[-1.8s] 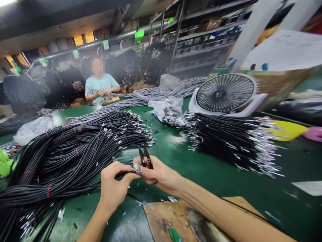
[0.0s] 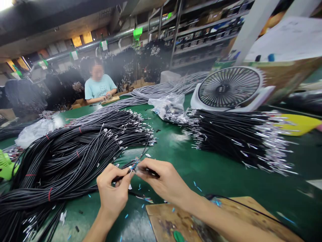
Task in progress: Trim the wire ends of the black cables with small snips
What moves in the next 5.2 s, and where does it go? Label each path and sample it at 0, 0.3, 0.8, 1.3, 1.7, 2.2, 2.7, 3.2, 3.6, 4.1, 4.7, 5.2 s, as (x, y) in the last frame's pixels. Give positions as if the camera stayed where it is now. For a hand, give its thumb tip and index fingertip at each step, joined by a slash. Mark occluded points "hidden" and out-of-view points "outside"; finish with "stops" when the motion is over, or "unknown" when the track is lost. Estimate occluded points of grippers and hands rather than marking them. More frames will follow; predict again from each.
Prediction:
small black snips: (151, 173) (154, 173) (155, 173) (155, 173) (157, 173) (158, 169) (154, 172) (148, 162) (148, 168) (158, 168) (157, 170) (159, 162)
left hand: (130, 170)/(132, 177) (127, 169)/(129, 175) (125, 169)/(129, 175) (123, 169)/(130, 174) (125, 169)/(130, 172) (128, 170)/(134, 178) (131, 172)/(134, 181) (129, 171)/(134, 179) (135, 175)/(138, 185) (133, 172)/(133, 179) (133, 172)/(133, 178) (135, 173)/(136, 182)
right hand: (135, 168)/(138, 173) (137, 166)/(130, 169) (136, 166)/(129, 173) (136, 165)/(128, 170) (139, 165)/(131, 169) (138, 163)/(138, 169) (138, 168)/(138, 173) (133, 170)/(142, 173) (150, 166)/(142, 169) (141, 164)/(142, 172) (142, 168)/(144, 180) (142, 168)/(145, 173)

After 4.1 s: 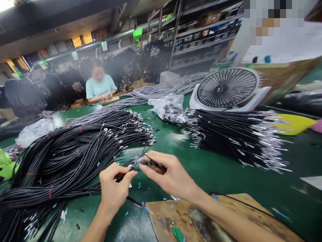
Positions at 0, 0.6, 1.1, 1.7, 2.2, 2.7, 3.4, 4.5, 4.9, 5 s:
small black snips: (157, 165) (156, 168) (158, 159) (162, 170) (161, 163) (159, 166) (159, 167) (159, 168) (155, 170) (154, 170)
black cable: (125, 174) (124, 176) (125, 176) (126, 174) (125, 176) (126, 176) (125, 176) (126, 176) (130, 178) (130, 178)
left hand: (133, 170)/(133, 177) (133, 170)/(133, 176) (135, 171)/(136, 180) (134, 170)/(134, 186) (136, 171)/(135, 180) (136, 171)/(136, 178) (134, 170)/(134, 176) (132, 169)/(135, 179) (131, 171)/(137, 183) (131, 170)/(137, 180)
right hand: (141, 161)/(142, 169) (142, 166)/(143, 177) (142, 165)/(145, 170) (142, 167)/(141, 171) (142, 162)/(147, 172) (142, 164)/(145, 173) (142, 163)/(138, 166) (141, 167)/(137, 161) (146, 168)/(136, 165) (146, 167)/(135, 165)

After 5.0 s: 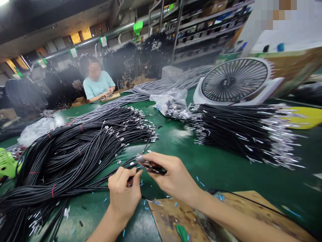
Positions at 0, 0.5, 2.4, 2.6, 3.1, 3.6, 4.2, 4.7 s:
small black snips: (157, 168) (154, 167) (151, 153) (152, 152) (149, 157) (151, 163) (152, 165) (151, 156)
black cable: hidden hidden hidden (119, 155) (123, 160) (121, 165) (123, 165) (127, 170)
right hand: (148, 165)/(137, 164) (146, 168)/(135, 155) (145, 151)/(139, 152) (145, 148)/(140, 153) (142, 156)/(136, 152) (134, 157)/(129, 164) (137, 160)/(132, 164) (134, 161)/(138, 170)

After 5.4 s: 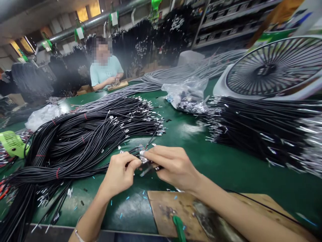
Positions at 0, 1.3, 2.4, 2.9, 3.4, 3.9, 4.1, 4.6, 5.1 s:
small black snips: (151, 167) (155, 148) (149, 164) (154, 146) (156, 155) (157, 159) (157, 159) (157, 159) (154, 148)
black cable: (132, 163) (124, 157) (128, 159) (129, 162) (122, 160) (123, 159) (124, 158) (123, 157) (127, 161)
left hand: (138, 161)/(141, 175) (130, 154)/(136, 157) (133, 156)/(137, 161) (132, 156)/(137, 163) (120, 151)/(128, 159) (121, 150)/(129, 160) (122, 151)/(130, 159) (124, 154)/(133, 162) (131, 157)/(136, 161)
right hand: (153, 154)/(144, 161) (142, 142)/(139, 144) (146, 154)/(137, 155) (135, 149)/(147, 158) (141, 149)/(131, 147) (138, 152)/(130, 158) (138, 151)/(132, 159) (140, 150)/(131, 153) (136, 148)/(146, 156)

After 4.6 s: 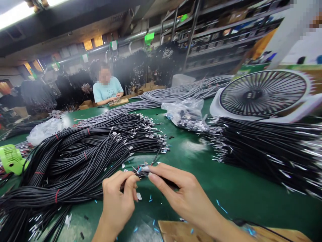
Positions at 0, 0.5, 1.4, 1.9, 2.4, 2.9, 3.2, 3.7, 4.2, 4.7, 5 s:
small black snips: (169, 183) (164, 170) (163, 166) (180, 169) (165, 168) (164, 177) (164, 178) (166, 172) (160, 175) (159, 195) (172, 177)
left hand: (132, 174)/(141, 184) (140, 178)/(144, 183) (141, 177)/(144, 184) (135, 168)/(140, 180) (139, 173)/(143, 183) (140, 175)/(144, 177) (141, 176)/(145, 182) (146, 182)/(143, 193) (147, 181)/(143, 191) (142, 173)/(138, 186) (141, 173)/(134, 187)
right hand: (149, 172)/(139, 174) (145, 169)/(155, 178) (144, 169)/(160, 182) (152, 170)/(162, 187) (147, 166)/(150, 176) (148, 170)/(145, 174) (147, 173)/(145, 176) (146, 170)/(153, 182) (147, 171)/(144, 177) (151, 181)/(144, 187) (151, 170)/(152, 179)

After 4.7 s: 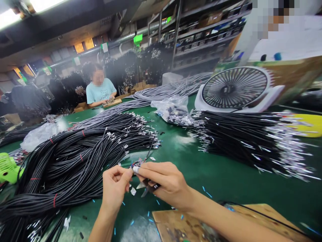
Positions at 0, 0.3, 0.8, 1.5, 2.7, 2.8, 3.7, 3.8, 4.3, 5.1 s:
small black snips: (150, 187) (160, 169) (153, 173) (153, 180) (146, 203) (153, 212) (157, 176) stops
black cable: (127, 172) (126, 172) (128, 173) (130, 178) (129, 179) (130, 177) (124, 178) stops
left hand: (134, 169)/(131, 182) (133, 169)/(128, 183) (136, 172)/(132, 178) (131, 173)/(137, 183) (130, 178)/(134, 185) (131, 176)/(134, 182) (127, 171)/(128, 180) stops
right hand: (142, 175)/(136, 182) (141, 165)/(143, 174) (140, 170)/(136, 173) (145, 172)/(140, 176) (146, 184)/(139, 190) (147, 184)/(137, 187) (138, 169)/(132, 174) (138, 168)/(132, 174) (137, 169)/(135, 177) (137, 167)/(132, 174)

